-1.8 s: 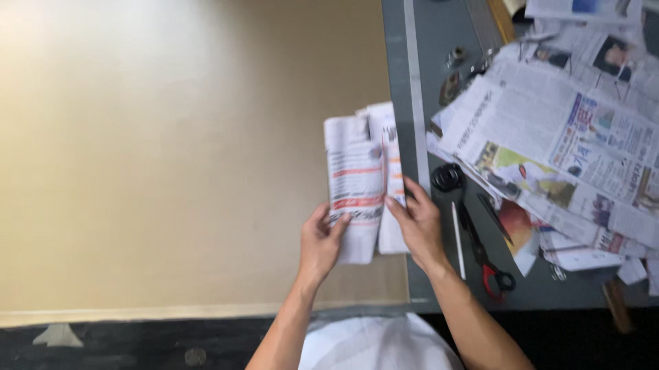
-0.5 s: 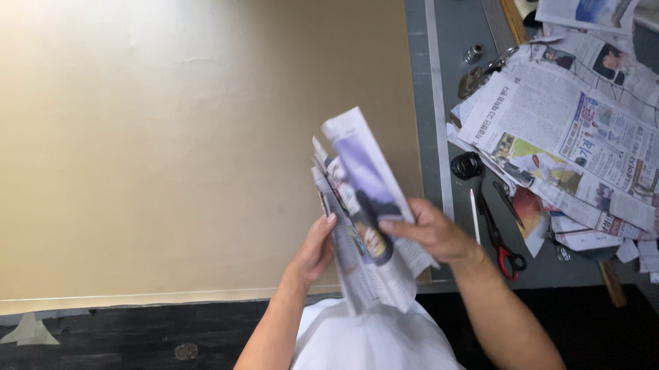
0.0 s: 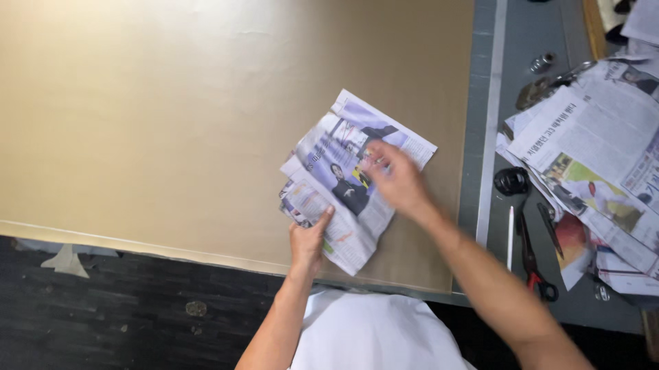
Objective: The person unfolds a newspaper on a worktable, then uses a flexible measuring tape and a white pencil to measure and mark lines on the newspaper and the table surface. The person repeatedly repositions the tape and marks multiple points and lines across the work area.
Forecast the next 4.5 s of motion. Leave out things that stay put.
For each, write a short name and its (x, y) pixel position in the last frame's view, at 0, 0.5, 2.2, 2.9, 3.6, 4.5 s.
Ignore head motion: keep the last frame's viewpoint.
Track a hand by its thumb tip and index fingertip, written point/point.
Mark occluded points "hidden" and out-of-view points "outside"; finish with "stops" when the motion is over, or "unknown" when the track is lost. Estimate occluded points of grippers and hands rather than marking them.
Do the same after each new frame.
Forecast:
large notched newspaper pattern with red lines: (350, 180) (340, 192) (336, 111) (381, 164) (330, 163) (325, 156)
white pencil: (510, 238) (510, 238) (510, 238) (510, 238) (510, 238) (506, 218)
left hand: (331, 209)/(324, 202) (318, 204)/(305, 202) (487, 30)/(489, 24) (391, 165)/(381, 132) (313, 171)/(304, 136) (343, 226)/(332, 196)
right hand: (362, 166)/(370, 143) (386, 174)/(386, 164) (370, 253)/(366, 246) (383, 240)/(377, 229) (366, 200)/(368, 177) (507, 233)/(513, 226)

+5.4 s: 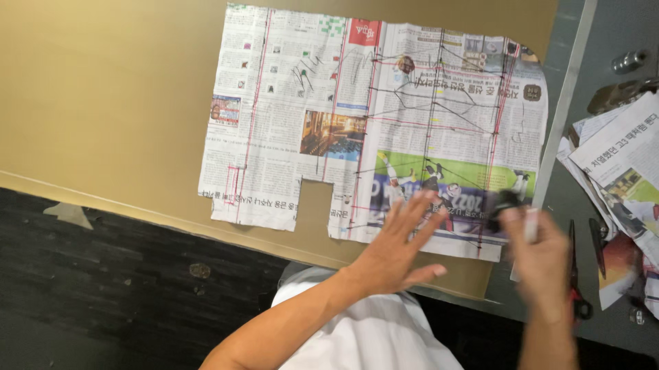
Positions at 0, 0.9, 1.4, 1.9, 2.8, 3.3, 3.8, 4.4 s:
black tape measure with wrist strap: (505, 208) (310, 226) (309, 222) (238, 133) (206, 13) (185, 52) (197, 121) (211, 127)
white pencil: (530, 226) (334, 218) (349, 240) (463, 142) (460, 243) (463, 253) (447, 224) (408, 202)
left hand: (440, 267)/(435, 207) (314, 233)/(328, 206) (328, 235)/(307, 208) (256, 138)/(261, 128) (221, 18)/(223, 14) (203, 58)/(202, 52) (215, 124)/(211, 118) (227, 129)/(228, 125)
right hand: (507, 219)/(509, 219) (334, 221)/(326, 210) (340, 228)/(337, 230) (442, 151)/(444, 149) (478, 235)/(477, 223) (477, 242)/(483, 227) (449, 209)/(458, 203) (384, 212)/(419, 182)

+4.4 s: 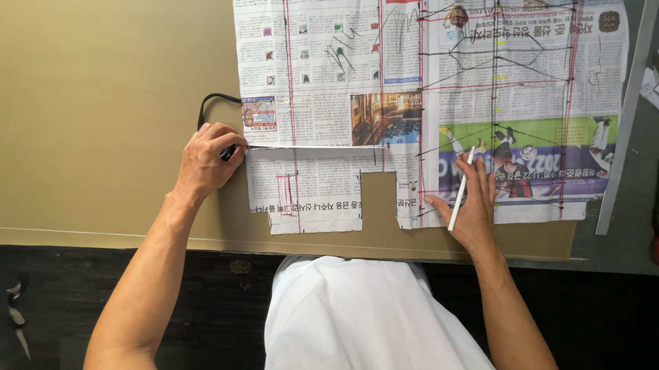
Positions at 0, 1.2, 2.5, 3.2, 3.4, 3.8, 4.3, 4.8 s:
black tape measure with wrist strap: (228, 152) (258, 123) (257, 43) (374, 155) (374, 116) (388, 75) (382, 73) (394, 69)
white pencil: (461, 189) (456, 184) (460, 185) (575, 177) (576, 164) (559, 155) (567, 135) (569, 58)
left hand: (242, 148)/(243, 144) (271, 117)/(270, 116) (269, 42)/(272, 40) (387, 155)/(388, 150) (387, 111)/(385, 109) (398, 70)/(397, 65) (395, 67)/(394, 63) (401, 67)/(400, 63)
right hand: (425, 200)/(459, 161) (417, 206)/(456, 157) (421, 207)/(458, 157) (551, 153)/(565, 146) (558, 144)/(573, 135) (541, 147)/(558, 126) (553, 125)/(567, 101) (552, 57)/(550, 44)

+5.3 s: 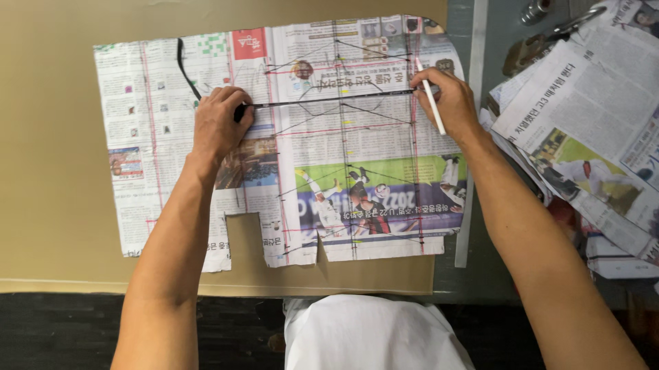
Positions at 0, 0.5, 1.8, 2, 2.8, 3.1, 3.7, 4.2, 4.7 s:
large notched newspaper pattern with red lines: (283, 146) (283, 146) (283, 146) (283, 146) (283, 146) (283, 146) (273, 175) (222, 168) (214, 158)
black tape measure with wrist strap: (240, 111) (240, 112) (244, 111) (244, 111) (247, 122) (248, 126) (222, 128) (141, 137) (204, 194)
white pencil: (430, 97) (421, 113) (425, 115) (425, 114) (427, 117) (424, 133) (384, 216) (344, 220) (393, 233)
left hand: (253, 110)/(251, 104) (253, 109)/(251, 106) (255, 107)/(255, 106) (256, 107)/(256, 105) (257, 117)/(256, 116) (260, 119)/(258, 117) (240, 124)/(238, 115) (166, 122)/(162, 119) (222, 187)/(217, 185)
right hand: (417, 94)/(415, 83) (413, 111)/(418, 91) (417, 113)/(422, 94) (418, 113)/(423, 95) (420, 115)/(425, 98) (416, 130)/(423, 111) (379, 211)/(387, 193) (337, 217)/(342, 197) (383, 213)/(380, 205)

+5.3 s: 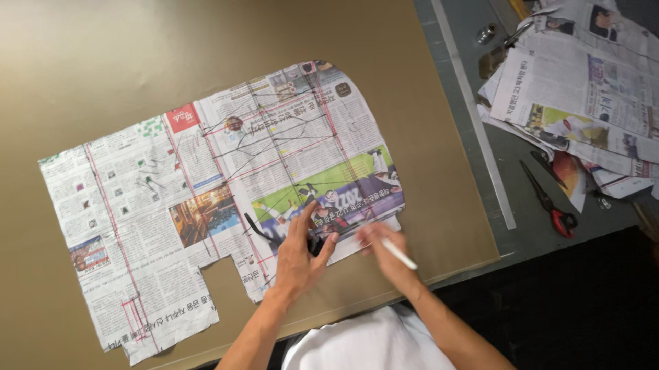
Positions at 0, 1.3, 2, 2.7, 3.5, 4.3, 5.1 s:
newspaper pattern with black lines and one curved end: (582, 98) (619, 97) (642, 93) (577, 106) (300, 201) (252, 192) (216, 189)
black tape measure with wrist strap: (314, 245) (492, 199) stops
white pencil: (396, 252) outside outside (550, 206) (349, 198) (362, 98) (558, 130)
left hand: (335, 237)/(312, 204) (376, 223)/(363, 203) (417, 211)/(410, 193) (381, 210)/(418, 174) (267, 184)/(283, 206) (109, 166)/(102, 179) (224, 282)/(184, 305)
right hand: (372, 228)/(362, 231) outside outside (515, 221)/(505, 206) (317, 208)/(316, 180) (343, 107)/(346, 99) (524, 143)/(541, 113)

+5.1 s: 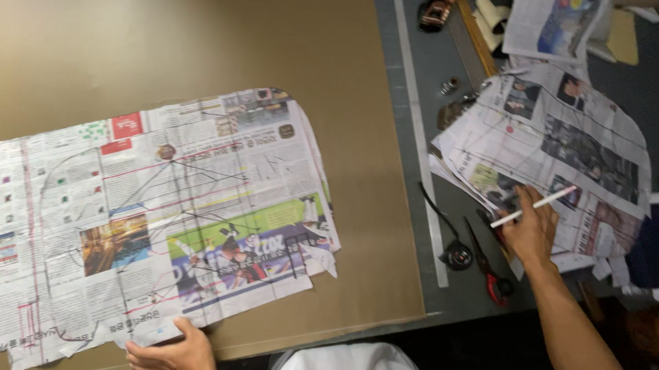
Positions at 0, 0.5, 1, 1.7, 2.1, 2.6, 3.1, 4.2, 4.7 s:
newspaper pattern with black lines and one curved end: (185, 221) hidden hidden (206, 187) (207, 176) (209, 145) (108, 177) stops
rounded newspaper pattern with portrait photos: (556, 154) (556, 154) (561, 147) (574, 142) (607, 115) (492, 138) (307, 180) (236, 230) (237, 226)
white pencil: (532, 207) (531, 202) (556, 203) (602, 196) outside (373, 202) (253, 300) (336, 234) (214, 279)
right hand: (500, 212)/(519, 187) (500, 213)/(517, 187) (534, 208)/(532, 192) (569, 186)/(580, 188) outside (353, 206)/(343, 199) (256, 310)/(242, 307) (316, 245)/(306, 232) (202, 285)/(174, 267)

